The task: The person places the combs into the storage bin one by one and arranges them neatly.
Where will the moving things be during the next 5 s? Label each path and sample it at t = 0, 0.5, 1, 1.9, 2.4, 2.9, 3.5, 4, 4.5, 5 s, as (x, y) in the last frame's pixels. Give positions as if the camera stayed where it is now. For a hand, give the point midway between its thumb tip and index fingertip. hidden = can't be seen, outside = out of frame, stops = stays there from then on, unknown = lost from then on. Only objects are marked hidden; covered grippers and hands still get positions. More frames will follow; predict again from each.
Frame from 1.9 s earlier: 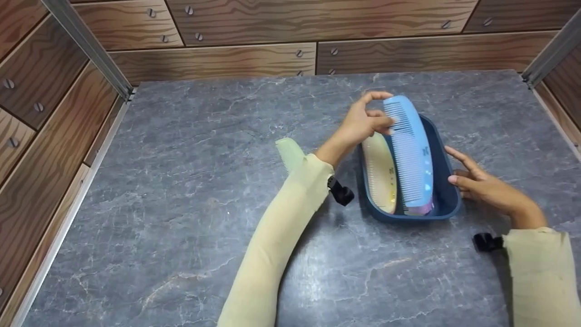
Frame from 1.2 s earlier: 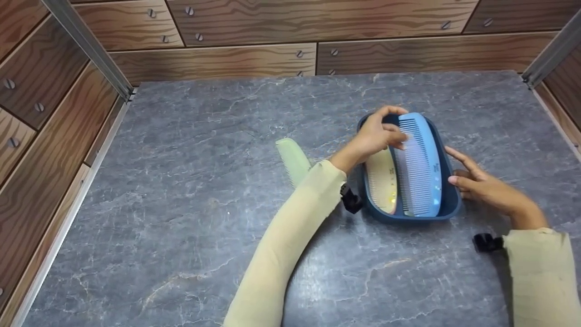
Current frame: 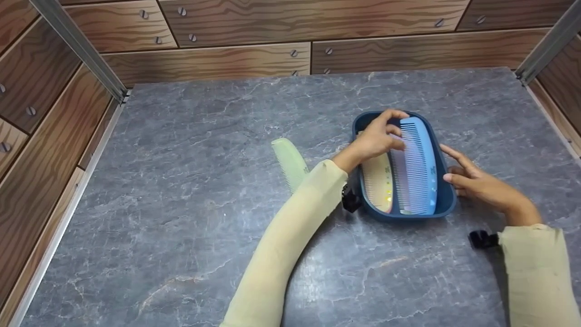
blue comb: (419, 165) (418, 166) (418, 167) (409, 173) stops
left hand: (411, 138) (411, 138) (411, 139) (412, 135) (403, 126) (389, 118) (361, 126) (333, 129) (308, 137) (295, 140)

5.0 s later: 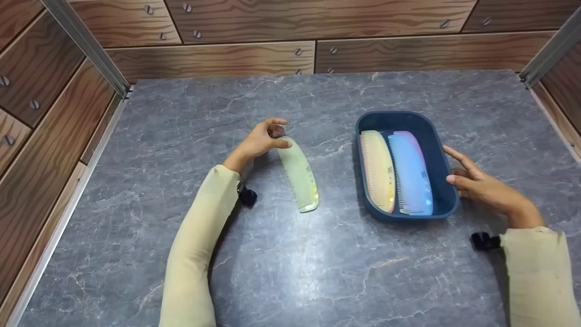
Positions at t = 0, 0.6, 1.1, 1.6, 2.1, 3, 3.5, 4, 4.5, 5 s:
left hand: (298, 139) (293, 142) (293, 148) (293, 150) (293, 152) (292, 153) (293, 153) (293, 156) (295, 152) (298, 146)

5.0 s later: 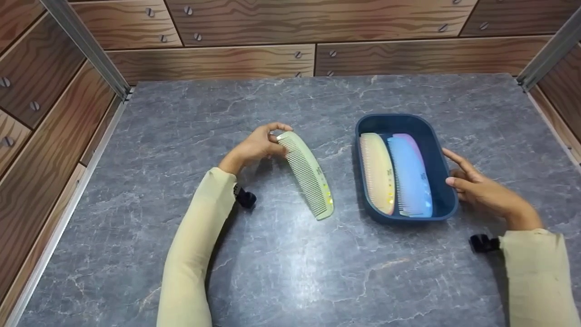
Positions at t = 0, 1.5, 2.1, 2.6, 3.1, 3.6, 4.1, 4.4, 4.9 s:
pale green comb: (309, 174) (307, 170) (309, 159) (318, 148) (338, 137) (356, 137) (375, 142) (383, 148) (383, 155)
left hand: (298, 148) (302, 141) (303, 128) (310, 115) (329, 102) (348, 102) (367, 108) (375, 113) (380, 122)

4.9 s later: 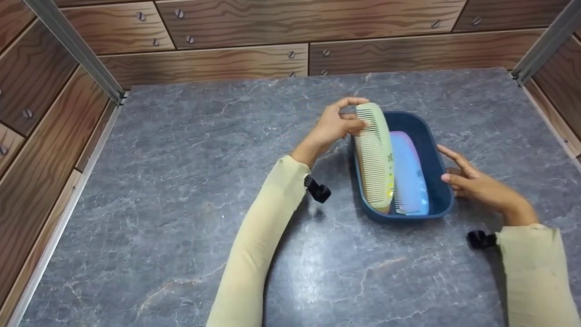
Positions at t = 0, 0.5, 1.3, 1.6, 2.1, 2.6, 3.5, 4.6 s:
pale green comb: (378, 153) (374, 159) (373, 163) (374, 163) (377, 176) stops
left hand: (374, 120) (373, 125) (370, 129) (371, 131) (372, 130) (382, 125) (411, 132) (417, 162)

